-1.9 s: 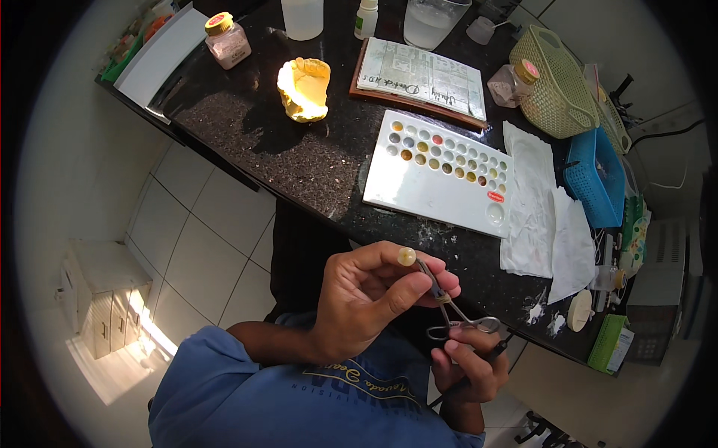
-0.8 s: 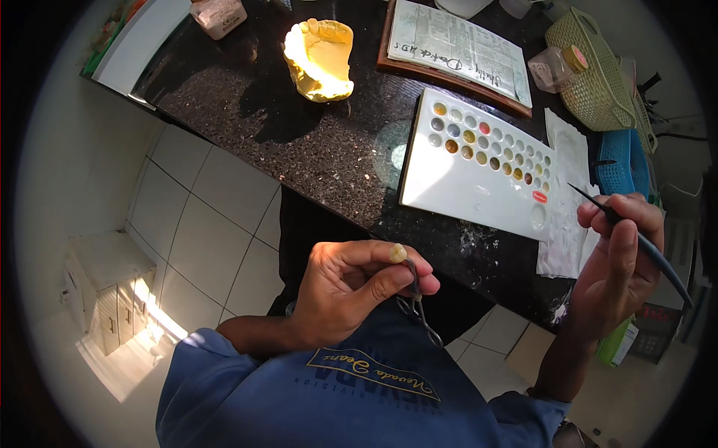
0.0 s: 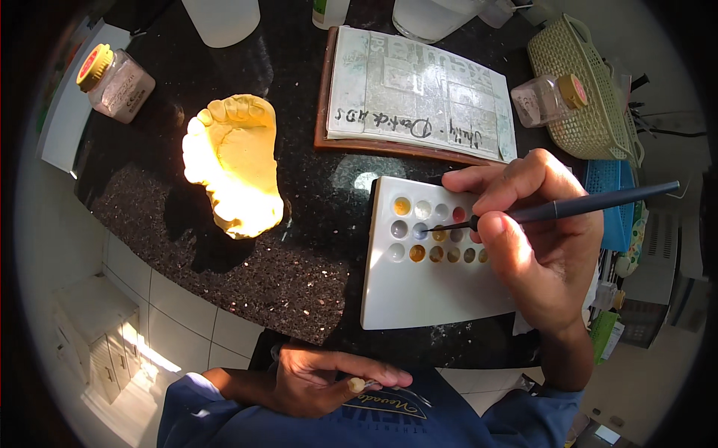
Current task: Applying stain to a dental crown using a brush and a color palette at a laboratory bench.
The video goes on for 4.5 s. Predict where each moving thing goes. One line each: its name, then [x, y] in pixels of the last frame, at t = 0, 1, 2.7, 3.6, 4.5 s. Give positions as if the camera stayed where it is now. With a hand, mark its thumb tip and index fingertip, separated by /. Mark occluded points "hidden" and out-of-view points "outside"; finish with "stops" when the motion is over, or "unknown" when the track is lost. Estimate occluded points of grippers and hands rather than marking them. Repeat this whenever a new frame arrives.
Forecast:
dental crown clamped in metal forceps: [357, 385] [357, 396] [370, 356] [374, 356] [378, 364]
dark fine-tipped brush: [555, 209] [551, 210] [453, 415] [458, 413] [486, 400]
left hand: [367, 383]/[388, 380] [362, 393]/[392, 385] [377, 374]/[388, 362] [383, 375]/[393, 364] [377, 370]/[386, 361]
right hand: [486, 225]/[489, 215] [480, 238]/[488, 224] [407, 410]/[437, 398] [412, 409]/[438, 399] [455, 404]/[481, 392]

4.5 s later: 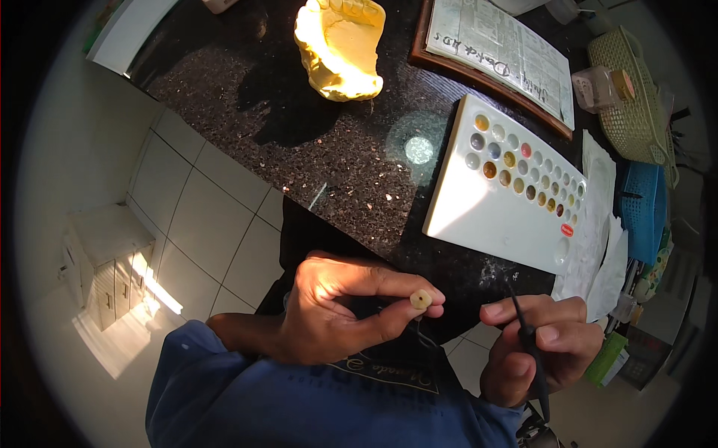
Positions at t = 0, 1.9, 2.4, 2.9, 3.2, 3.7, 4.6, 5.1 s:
dental crown clamped in metal forceps: [421, 300] [422, 299] [422, 298] [421, 298] [384, 295] [368, 290] [379, 325] [372, 329]
dark fine-tipped brush: [532, 353] [495, 382] [494, 385] [492, 382] [591, 366] [611, 306] [626, 158] [616, 174]
left hand: [418, 306]/[429, 298] [388, 284]/[401, 269] unknown
right hand: [496, 356]/[531, 340] [464, 362]/[489, 353] [457, 361]/[484, 357] [454, 357]/[484, 353] [554, 359]/[582, 349] [592, 269]/[603, 255] [587, 152]/[573, 160] [568, 172]/[558, 178]

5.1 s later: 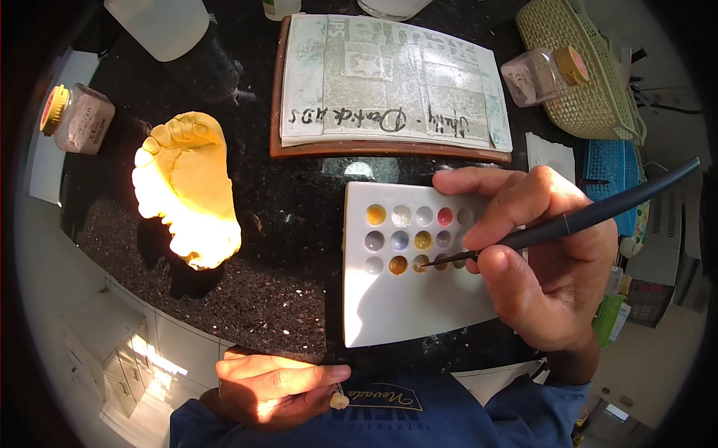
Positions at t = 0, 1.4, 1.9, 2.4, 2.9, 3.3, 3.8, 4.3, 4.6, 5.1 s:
dental crown clamped in metal forceps: [339, 400] [336, 408] [337, 407] [338, 409] [339, 409] [348, 398] [366, 372] stops
dark fine-tipped brush: [563, 226] hidden [556, 233] [555, 235] [557, 234] [575, 259] [463, 440] [453, 434] stops
left hand: [329, 381]/[335, 370] [320, 393]/[319, 390] [325, 389]/[324, 383] [321, 400]/[337, 385] [322, 394]/[335, 384] [336, 380]/[341, 366] [333, 368]/[341, 356] [339, 370]/[340, 355] stops

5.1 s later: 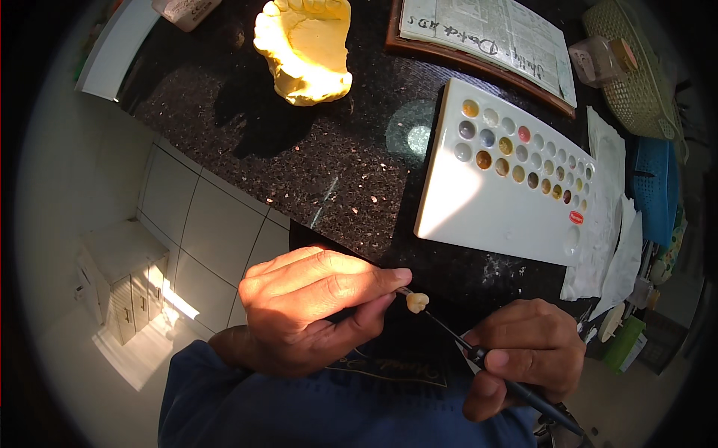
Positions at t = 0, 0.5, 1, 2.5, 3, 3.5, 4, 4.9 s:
dental crown clamped in metal forceps: [416, 301] [415, 302] hidden [375, 328] [377, 328] [383, 324] [404, 304] [401, 307]
dark fine-tipped brush: [505, 381] [502, 376] [504, 380] [625, 153] [624, 156] [623, 158] [507, 394] [484, 382]
right hand: [466, 366]/[492, 354] [467, 360]/[492, 349] [467, 362]/[491, 349] [573, 157]/[559, 158] [575, 162]/[559, 162] [595, 154]/[578, 155] [465, 376]/[507, 368] [445, 360]/[482, 356]

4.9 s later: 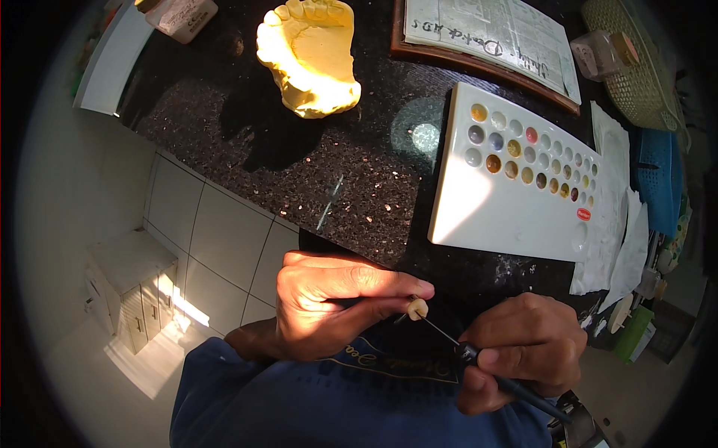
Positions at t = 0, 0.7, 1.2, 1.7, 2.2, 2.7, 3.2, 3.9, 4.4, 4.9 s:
dental crown clamped in metal forceps: [416, 309] [420, 311] [421, 311] [430, 305] [430, 302] [430, 302] [430, 304] [426, 306] [425, 303] [417, 297]
dark fine-tipped brush: [499, 381] [502, 382] [507, 381] [544, 366] [532, 371] [532, 371] [533, 370] [531, 376] stops
right hand: [460, 360]/[497, 356] [464, 365]/[497, 360] [469, 365]/[503, 362] [504, 358]/[528, 342] [476, 351]/[501, 342] [478, 353]/[501, 342] [478, 348]/[503, 339] [479, 356]/[500, 342] [477, 360]/[501, 346] [471, 347]/[495, 335]

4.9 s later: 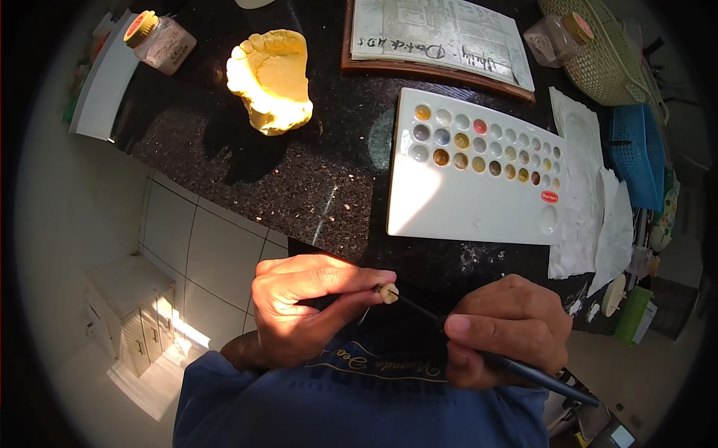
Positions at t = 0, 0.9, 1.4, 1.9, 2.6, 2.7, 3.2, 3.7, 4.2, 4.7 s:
dental crown clamped in metal forceps: [388, 292] [356, 282] [372, 290] [375, 327] [376, 330] [375, 331] [391, 296] stops
dark fine-tipped brush: [496, 360] [614, 273] [649, 203] [577, 101] [575, 109] [573, 108] [533, 338] [487, 363] [487, 367] [490, 369]
left hand: [374, 295]/[384, 271] [366, 280]/[370, 268] [374, 290]/[378, 273] [357, 304]/[375, 303] [357, 305]/[380, 301] [357, 308]/[378, 304] [380, 291]/[382, 278] [377, 296]/[387, 272] [379, 298]/[386, 275] [383, 294]/[388, 279]
right hand: [438, 334]/[451, 316] [592, 245]/[597, 239] [634, 190]/[615, 165] [518, 112]/[515, 129] [515, 119]/[510, 132] [517, 120]/[509, 133] [494, 373]/[531, 322] [439, 348]/[466, 332] [445, 356]/[457, 341] [445, 351]/[460, 341]

